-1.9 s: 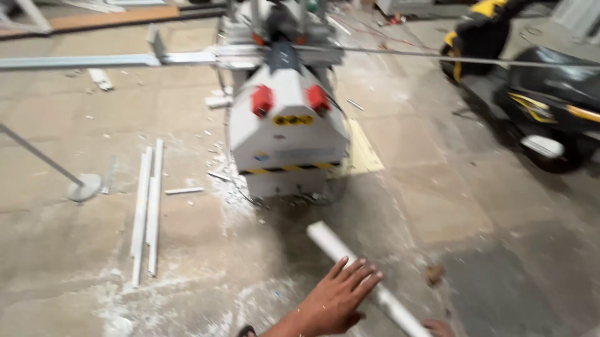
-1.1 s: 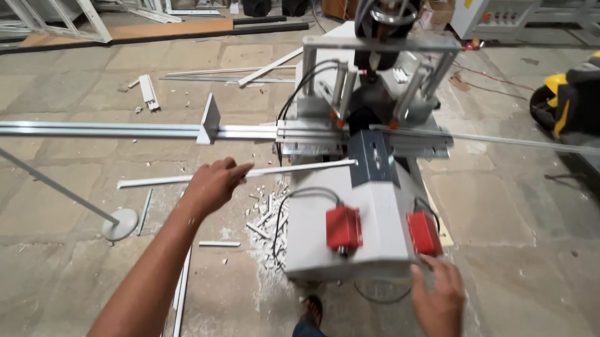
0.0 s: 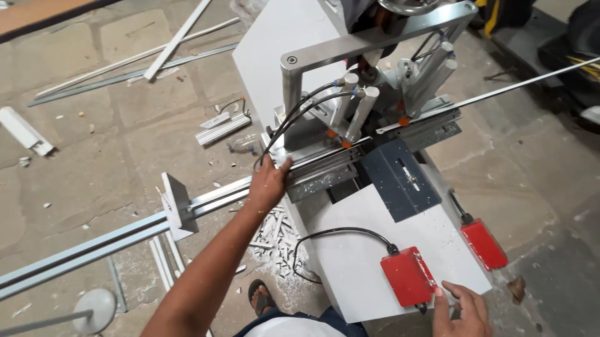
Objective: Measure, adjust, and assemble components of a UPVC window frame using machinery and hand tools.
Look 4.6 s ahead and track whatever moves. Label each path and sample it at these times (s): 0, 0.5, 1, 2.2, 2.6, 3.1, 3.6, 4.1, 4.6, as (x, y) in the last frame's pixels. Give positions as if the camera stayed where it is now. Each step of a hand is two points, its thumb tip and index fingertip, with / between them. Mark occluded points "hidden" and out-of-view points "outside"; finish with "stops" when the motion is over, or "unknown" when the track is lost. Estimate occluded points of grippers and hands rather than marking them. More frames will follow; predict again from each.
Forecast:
short white uPVC bead strip: (279, 171) (277, 177) (270, 176) (272, 177) (271, 181) (270, 182) (270, 182) (271, 179) (273, 177)
left hand: (290, 175)/(291, 158) (288, 175)/(278, 159) (286, 169)/(259, 164) (301, 165)/(267, 159) (330, 158)/(314, 147) (333, 160)/(311, 152) (333, 162)/(315, 154) stops
right hand: (438, 293)/(446, 285) (415, 314)/(425, 308) (451, 305)/(455, 305) (479, 261)/(504, 273) (479, 263)/(503, 275) (484, 266)/(509, 278) (484, 265)/(509, 278) (441, 294)/(477, 303) (418, 314)/(427, 315)

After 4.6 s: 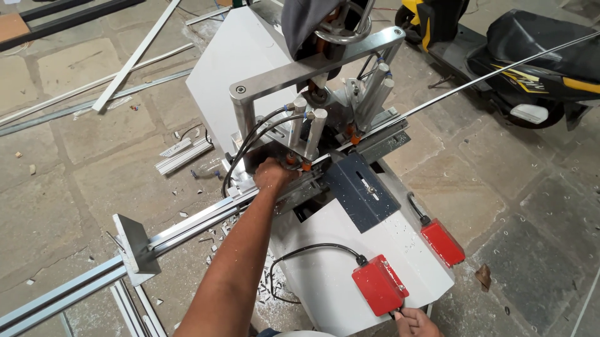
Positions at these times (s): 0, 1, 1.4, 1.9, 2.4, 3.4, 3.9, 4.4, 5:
short white uPVC bead strip: (240, 200) (233, 196) (230, 199) (269, 259) (283, 276) outside outside hidden hidden
long white uPVC bead strip: (467, 86) (467, 86) (467, 86) (467, 86) (467, 86) (467, 86) (467, 86) (488, 79) (428, 92)
left hand: (300, 176)/(283, 171) (241, 194)/(207, 209) (242, 205)/(210, 219) (175, 302)/(163, 292) (179, 309)/(166, 299) (361, 295)/(358, 270) (367, 279)/(359, 262) (336, 156)/(332, 156) (315, 149)/(316, 148)
right hand: (397, 314)/(406, 313) (387, 307)/(392, 311) (392, 309)/(399, 306) (398, 256)/(401, 234) (413, 264)/(411, 236) outside outside (445, 202)/(451, 198) (393, 107)/(410, 108)

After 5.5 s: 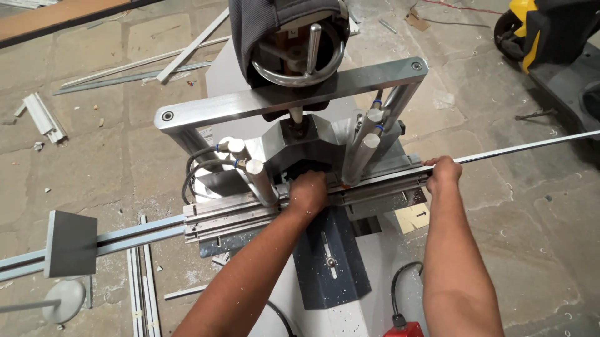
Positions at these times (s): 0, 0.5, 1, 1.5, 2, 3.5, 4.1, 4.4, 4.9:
long white uPVC bead strip: (466, 158) (466, 158) (469, 157) (479, 164) (420, 207) outside stops
left hand: (317, 186)/(319, 185) (319, 189)/(319, 188) (317, 192)/(320, 192) (324, 182)/(324, 181) (331, 198)/(335, 193) (210, 251)/(197, 222) (217, 243)/(204, 230) stops
right hand: (440, 159)/(437, 158) (441, 160)/(439, 160) (443, 160)/(439, 159) (446, 208)/(454, 206) outside outside outside outside outside

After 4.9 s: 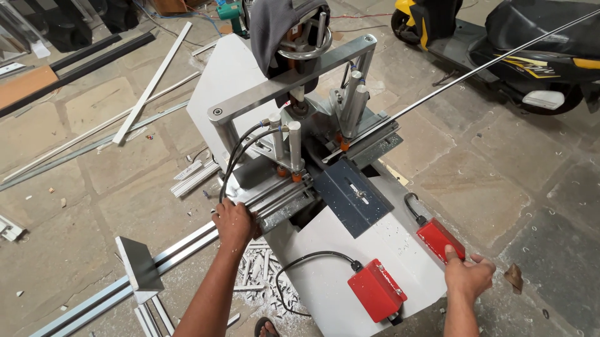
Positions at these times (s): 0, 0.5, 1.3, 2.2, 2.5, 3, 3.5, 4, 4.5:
long white uPVC bead strip: (459, 77) (459, 77) (459, 77) (459, 77) (459, 77) (483, 41) (423, 72) (410, 80) (379, 89)
left hand: (255, 213)/(240, 212) (254, 212)/(240, 210) (256, 213)/(242, 209) (260, 215)/(245, 215) (264, 218)/(250, 216) (359, 165)/(336, 159) (359, 151)/(338, 147) (365, 144)/(341, 130) (267, 202)/(265, 191)
right hand: (449, 249)/(474, 258) (445, 248)/(476, 258) (447, 248)/(474, 258) (412, 322)/(396, 329) (407, 330)/(397, 335) (457, 220)/(451, 230) (430, 99)/(429, 103) (439, 86)/(431, 90) (438, 70)/(431, 72)

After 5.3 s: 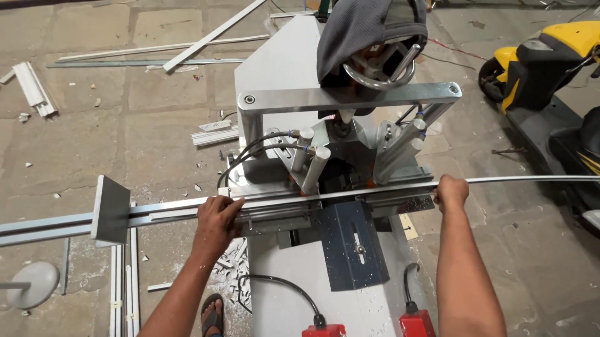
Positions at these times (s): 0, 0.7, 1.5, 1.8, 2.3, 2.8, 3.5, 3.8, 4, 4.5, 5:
long white uPVC bead strip: (384, 188) (376, 183) (341, 187) (339, 187) (333, 189) (322, 196) (321, 197) (335, 193) (348, 197) (350, 192) (338, 190)
left hand: (237, 223)/(242, 200) (229, 206)/(229, 197) (217, 210)/(219, 205) (213, 212)/(219, 203) (234, 210)/(222, 206) (234, 212)/(223, 208) (235, 212)/(225, 206) (279, 207)/(269, 198) (310, 257)/(312, 253) outside outside
right hand: (444, 177)/(439, 183) (421, 174)/(421, 178) (343, 192)/(346, 186) (340, 196)/(347, 192) (338, 196)/(342, 186) (339, 197)/(343, 187) (346, 198)/(350, 189) (339, 188)/(341, 188) (342, 187)/(346, 187) (350, 181)/(352, 178) (344, 187)/(350, 176)

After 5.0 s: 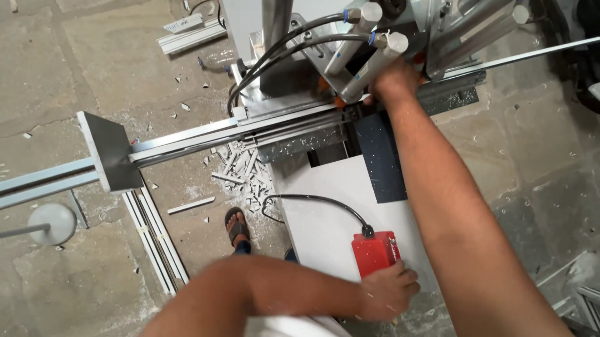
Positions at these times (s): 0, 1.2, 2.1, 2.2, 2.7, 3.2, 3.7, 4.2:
long white uPVC bead strip: (366, 97) (438, 116) (449, 123) (448, 123) (449, 116) (596, 99) stops
left hand: (388, 312)/(389, 306) (301, 156)/(294, 123) (300, 140)/(303, 125) (298, 140)/(314, 125) (294, 141)/(326, 124) (300, 134)/(321, 122) (307, 130)/(323, 121) (307, 131)/(325, 120)
right hand: (372, 93)/(379, 78) (482, 249)/(496, 265) (472, 249)/(494, 266) (470, 248)/(494, 265) (472, 248)/(497, 267) (468, 247)/(494, 265) (460, 264)/(483, 276) (409, 292)/(399, 292)

